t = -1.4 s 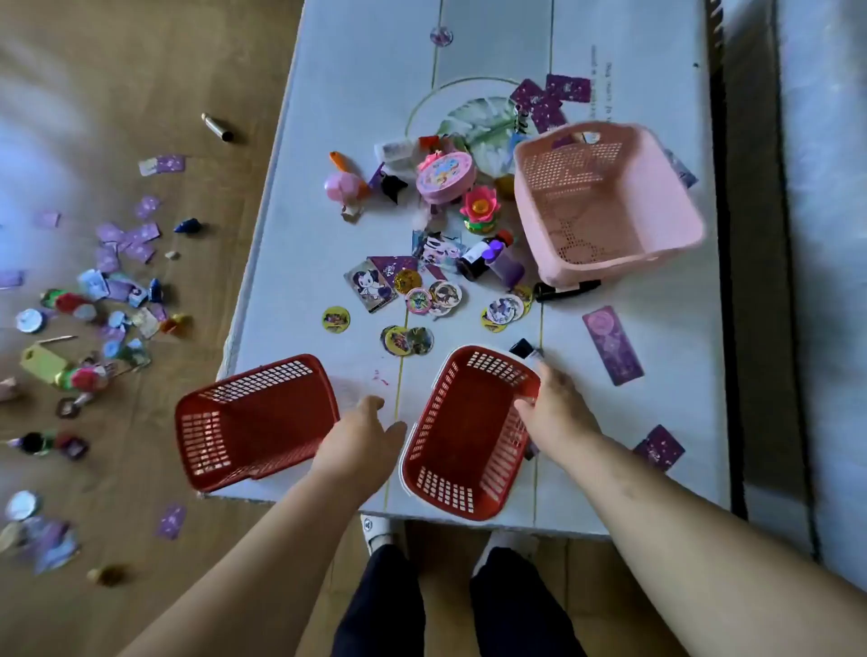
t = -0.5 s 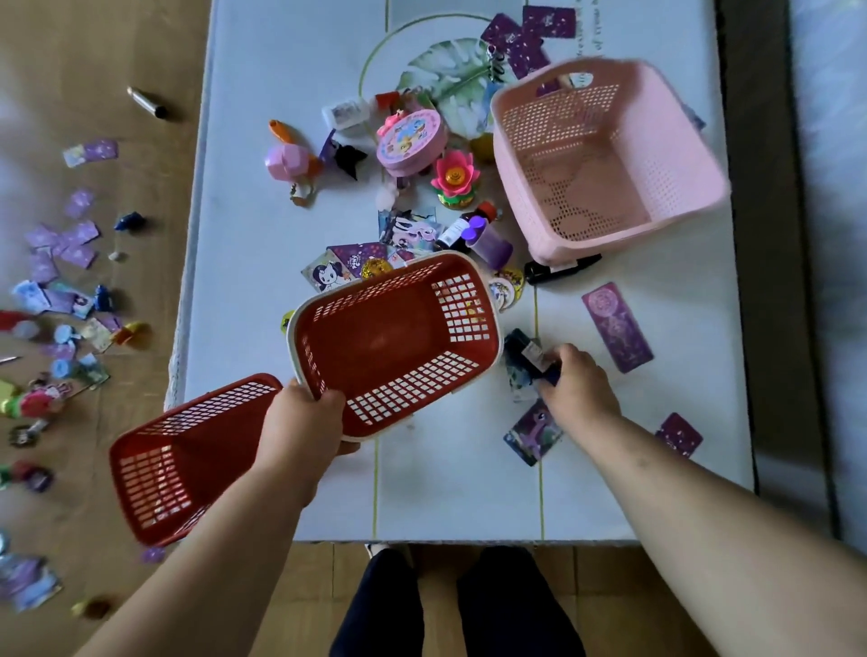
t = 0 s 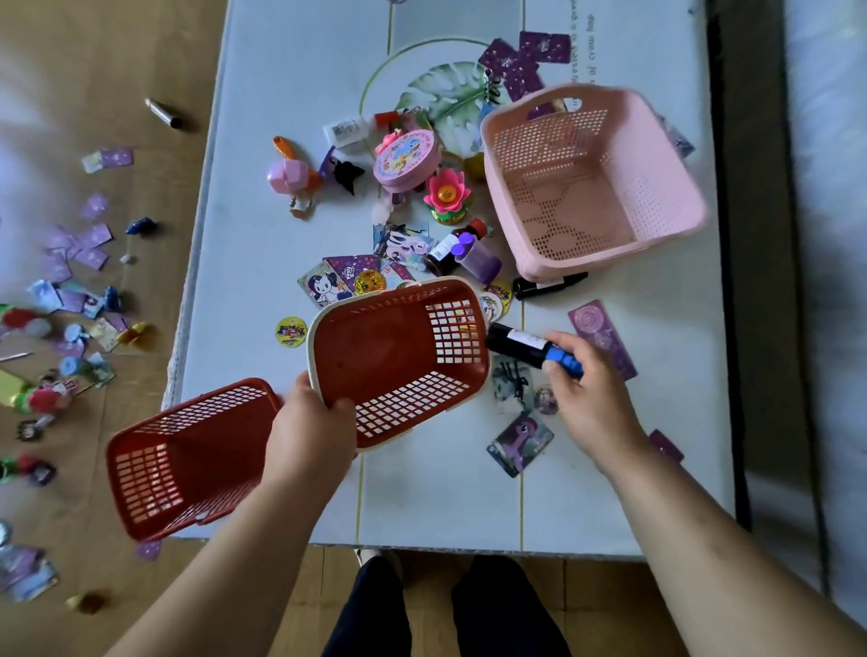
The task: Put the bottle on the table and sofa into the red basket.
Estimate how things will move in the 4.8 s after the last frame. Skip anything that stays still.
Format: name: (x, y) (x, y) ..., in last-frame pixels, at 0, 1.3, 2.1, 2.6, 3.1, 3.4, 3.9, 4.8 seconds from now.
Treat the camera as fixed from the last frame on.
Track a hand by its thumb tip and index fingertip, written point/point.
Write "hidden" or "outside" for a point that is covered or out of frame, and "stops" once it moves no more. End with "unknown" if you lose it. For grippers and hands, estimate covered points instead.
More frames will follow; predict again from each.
red basket with white handles: (398, 362) (380, 253) (380, 303) (338, 339) (326, 334) (324, 323) (302, 318) (250, 282)
pink basket: (591, 182) (576, 96) stops
black bottle with blue cap: (534, 350) (452, 249) (444, 298) (404, 331) (388, 323) (384, 311) (362, 307) (309, 253)
black bottle with black cap: (547, 284) (547, 284) (509, 266) (396, 308) (380, 301) (377, 291) (353, 285) (298, 235)
dark bottle with red cap: (452, 248) (452, 248) (452, 248) (452, 248) (456, 252) (445, 264) (434, 222) (277, 231)
translucent purple bottle: (475, 257) (475, 257) (475, 257) (470, 246) (483, 288) stops
left hand: (342, 402)/(343, 391) (322, 304)/(334, 304) (323, 349)/(331, 343) (281, 380)/(288, 382) (270, 377)/(279, 377) (268, 365)/(278, 366) (246, 363)/(253, 364) (216, 331)/(219, 331)
right hand: (549, 360)/(548, 334) (568, 162)/(556, 174) (511, 278)/(525, 250) (454, 243)/(464, 231) (452, 238)/(486, 222) (430, 247)/(465, 233) (453, 213)/(456, 205) (359, 150)/(357, 114)

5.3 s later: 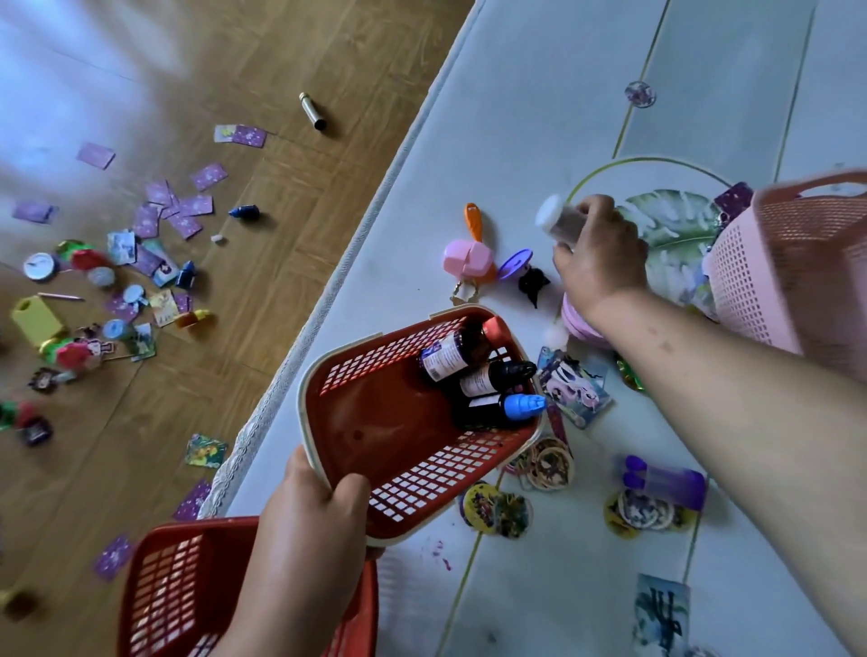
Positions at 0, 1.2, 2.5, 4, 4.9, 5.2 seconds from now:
red basket with white handles: (420, 420) outside hidden outside outside outside
black bottle with blue cap: (501, 409) outside hidden outside hidden hidden
black bottle with black cap: (492, 379) hidden hidden outside outside outside
dark bottle with red cap: (458, 351) hidden hidden outside outside outside
white bottle with red cap: (565, 221) outside hidden outside outside outside
left hand: (362, 476)/(363, 469) outside unknown
right hand: (565, 240)/(585, 209) outside outside outside outside outside

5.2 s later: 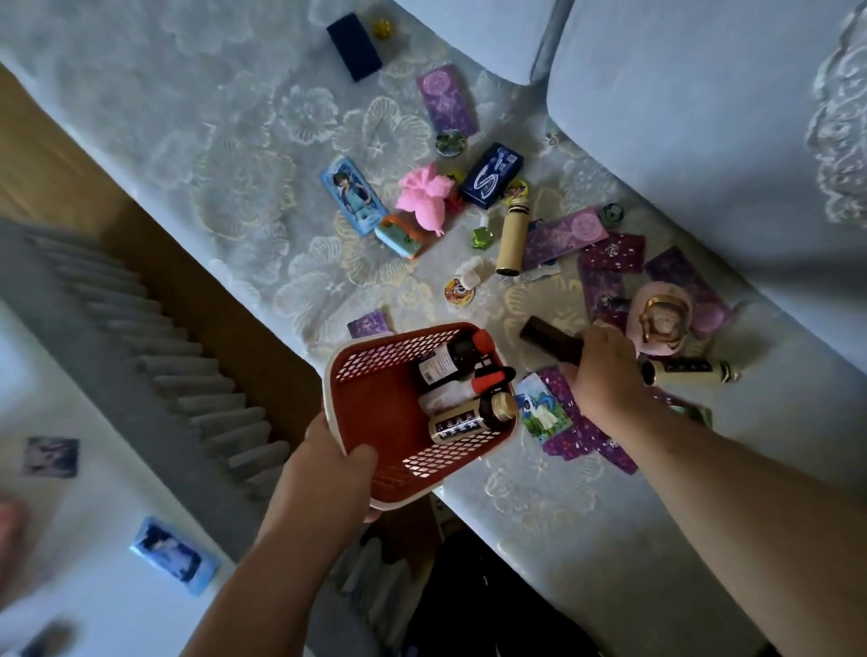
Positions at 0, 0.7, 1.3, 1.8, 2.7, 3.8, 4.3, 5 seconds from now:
red basket with white handles: (419, 412) (508, 414) (503, 407) (477, 389) (288, 253) (301, 283) (372, 583) outside
black bottle with blue cap: hidden hidden (594, 417) (507, 347) (375, 240) hidden hidden hidden
black bottle with black cap: (497, 378) (546, 383) (588, 387) hidden hidden hidden hidden hidden
dark bottle with red cap: (451, 359) (575, 353) (568, 352) (482, 290) (348, 194) (385, 197) (455, 457) outside
white bottle with red cap: (458, 393) (555, 400) (547, 397) (466, 331) (342, 230) hidden (475, 509) outside
gold bottle with black label: (471, 419) (570, 429) (561, 424) (535, 417) (333, 247) (365, 304) (475, 596) outside
brown bottle with gold cap: (553, 340) (518, 380) (511, 376) (474, 361) (303, 216) (324, 230) (376, 479) outside
gold bottle with black label: (688, 371) (688, 371) (675, 378) (505, 383) (307, 234) (331, 258) (398, 534) outside
gold bottle: (512, 238) (512, 238) (512, 238) (512, 238) (504, 233) (342, 302) (421, 579) outside
left hand: (371, 449)/(360, 423) (447, 440)/(444, 418) (446, 430)/(437, 407) (417, 417)/(417, 394) (229, 278)/(236, 273) (229, 331)/(255, 327) outside outside
right hand: (569, 361)/(584, 341) (641, 340)/(656, 321) (665, 395)/(697, 377) (519, 410)/(504, 351) (479, 238)/(521, 193) (408, 249)/(440, 218) (515, 453)/(521, 393) outside

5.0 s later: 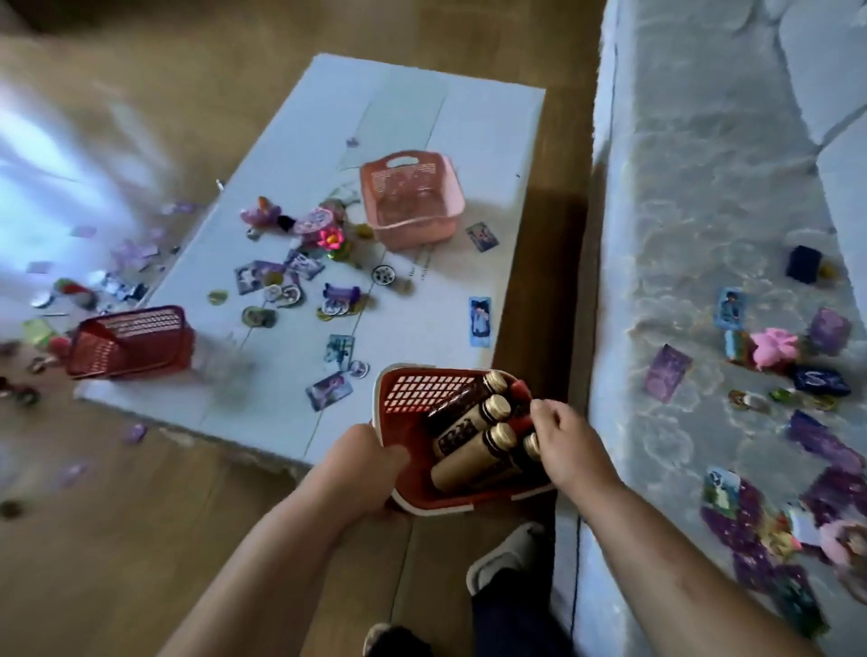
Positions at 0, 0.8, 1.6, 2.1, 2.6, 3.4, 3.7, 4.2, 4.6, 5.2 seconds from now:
red basket with white handles: (458, 439) (22, 501) outside outside outside outside outside outside outside outside
dark bottle with red cap: (516, 392) (59, 417) outside outside outside outside outside outside outside outside
white bottle with red cap: (516, 428) (78, 441) outside outside outside outside outside outside outside outside
gold bottle with black label: (512, 461) (87, 473) outside outside outside outside outside outside outside outside
brown bottle with gold cap: (465, 402) (18, 455) outside outside outside outside outside outside outside outside
gold bottle with black label: (471, 425) (34, 475) outside outside outside outside outside outside outside outside
gold bottle: (473, 458) (38, 502) outside outside outside outside outside outside outside outside
small bottle with yellow cap: (11, 509) (11, 509) hidden hidden hidden outside (15, 479) outside outside outside
left hand: (409, 457)/(407, 470) outside outside outside outside outside outside outside outside outside
right hand: (534, 393)/(527, 400) (102, 405)/(131, 404) outside outside outside outside outside/(6, 487) outside outside outside

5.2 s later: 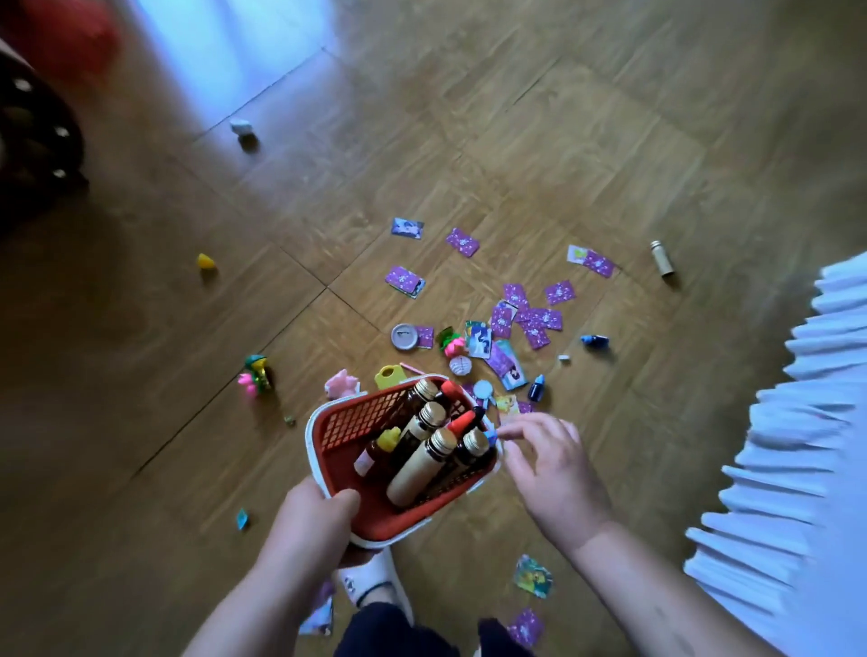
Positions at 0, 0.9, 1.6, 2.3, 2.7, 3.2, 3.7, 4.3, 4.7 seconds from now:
red basket with white handles: (402, 458) (488, 339) (574, 291) (584, 285) (577, 284) (540, 278) (491, 288) (493, 298) (511, 308)
black bottle with blue cap: (486, 438) (532, 328) (618, 291) (625, 286) (618, 283) (580, 279) (560, 285) (534, 293) (550, 307)
black bottle with black cap: (476, 432) (525, 318) (615, 279) (623, 275) (615, 272) (577, 268) (556, 274) (529, 283) (548, 296)
dark bottle with red cap: (447, 393) (511, 305) (603, 268) (611, 263) (604, 261) (567, 255) (521, 261) (518, 272) (537, 284)
white bottle with red cap: (461, 424) (518, 321) (606, 280) (614, 276) (607, 273) (570, 269) (549, 277) (523, 286) (541, 298)
gold bottle with black label: (461, 456) (519, 336) (604, 295) (611, 290) (604, 287) (566, 284) (548, 292) (525, 302) (542, 315)
brown bottle with gold cap: (408, 406) (491, 313) (582, 271) (593, 266) (585, 264) (547, 258) (501, 267) (496, 277) (516, 288)
gold bottle with black label: (416, 433) (496, 325) (585, 281) (595, 276) (587, 275) (550, 269) (504, 276) (502, 288) (521, 298)
gold bottle: (421, 467) (499, 341) (585, 297) (594, 291) (587, 289) (549, 284) (531, 290) (507, 298) (525, 309)
small bottle with yellow cap: (377, 451) (476, 335) (566, 288) (577, 282) (570, 281) (532, 274) (486, 288) (484, 299) (501, 308)
gold bottle: (661, 259) (661, 259) (661, 259) (656, 254) (628, 262) (603, 257) (506, 293) (493, 315) (509, 325)
left hand: (347, 509)/(367, 497) (465, 358)/(471, 356) (552, 303)/(554, 303) (564, 297)/(567, 299) (560, 296)/(560, 297) (519, 291)/(525, 289) (475, 305)/(481, 301) (473, 317)/(476, 313) (490, 324)/(493, 321)
right hand: (509, 438)/(500, 435) (552, 326)/(549, 328) (631, 271)/(642, 265) (642, 273)/(654, 265) (633, 275)/(638, 273) (594, 260)/(609, 250) (507, 293)/(516, 270) (552, 300)/(551, 297) (579, 332)/(585, 324)

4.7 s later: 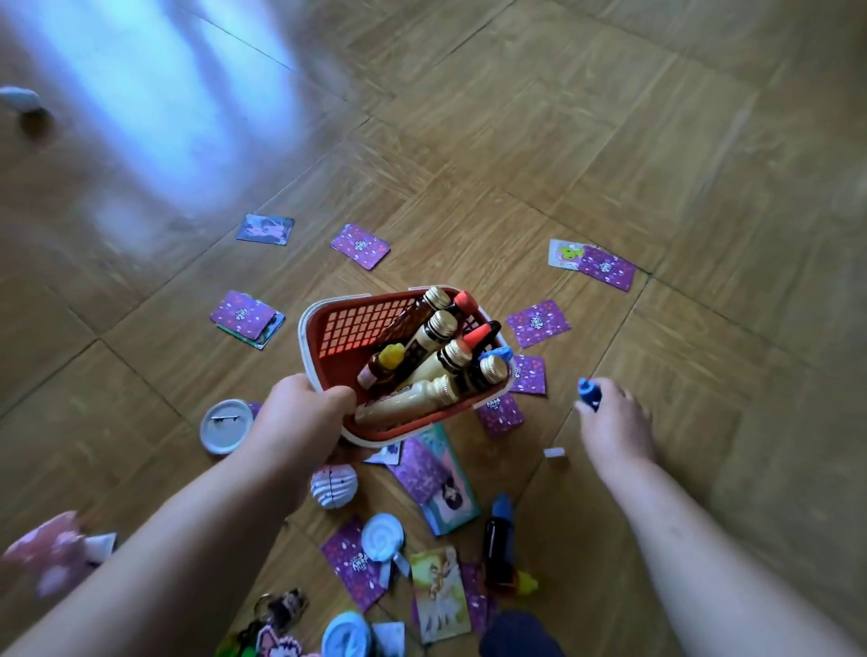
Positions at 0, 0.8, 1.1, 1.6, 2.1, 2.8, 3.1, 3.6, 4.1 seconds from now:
red basket with white handles: (405, 364) (385, 382) (377, 379) (368, 391) (390, 413) (347, 425) (325, 441) (322, 467) (364, 427)
black bottle with blue cap: (497, 356) hidden hidden (456, 378) (449, 392) (440, 411) (418, 427) hidden hidden
black bottle with black cap: (490, 331) hidden hidden (448, 355) (442, 368) (435, 385) (411, 400) hidden hidden
dark bottle with red cap: (462, 303) (447, 316) (441, 321) (418, 328) (412, 342) (403, 360) (381, 374) hidden hidden
white bottle with red cap: (474, 337) (455, 355) (447, 362) (435, 361) (428, 375) (419, 393) (397, 409) hidden hidden
gold bottle with black label: (480, 377) hidden hidden (442, 400) (436, 413) (428, 430) (406, 447) hidden hidden
brown bottle with gold cap: (413, 316) (400, 327) (391, 332) (372, 344) (369, 355) (365, 369) (342, 381) hidden hidden
gold bottle with black label: (427, 340) (411, 352) (405, 357) (388, 367) (382, 380) (373, 398) (350, 411) (368, 406) (387, 400)
gold bottle: (439, 364) (423, 377) (417, 381) (402, 390) (394, 405) (383, 424) (362, 439) (378, 435) (397, 432)
small bottle with yellow cap: (381, 366) (365, 371) (361, 373) (345, 388) (340, 402) (333, 421) (304, 437) (327, 428) (353, 418)
gold bottle: (408, 404) (377, 429) (382, 423) (374, 434) (392, 454) (354, 470) (330, 485) (326, 515) (372, 471)
small dark bottle with blue cap: (591, 394) (366, 389) (338, 400) (326, 419) (345, 431) (309, 459) (278, 476) (272, 496) (319, 451)
small dark bottle with blue cap: (499, 539) (499, 539) (499, 539) (499, 502) (370, 363) (328, 387) (307, 398) (330, 387) (355, 376)
small amber bottle with yellow cap: (512, 582) (512, 582) (512, 582) (512, 582) (512, 582) (501, 555) (437, 499) (280, 423) (314, 416)
left hand: (350, 406)/(363, 396) (330, 416)/(345, 404) (333, 416)/(341, 408) (314, 439)/(329, 430) (332, 445)/(338, 434) (290, 481)/(300, 458) (263, 492)/(277, 471) (255, 520)/(279, 495) (307, 472)/(322, 461)
right hand: (582, 400)/(594, 383) (371, 399)/(389, 377) (456, 343)/(466, 346) (483, 487)/(502, 475) (369, 354)/(382, 331) (492, 579)/(487, 512) (420, 524)/(394, 480) (291, 446)/(275, 405) (401, 379)/(422, 370)

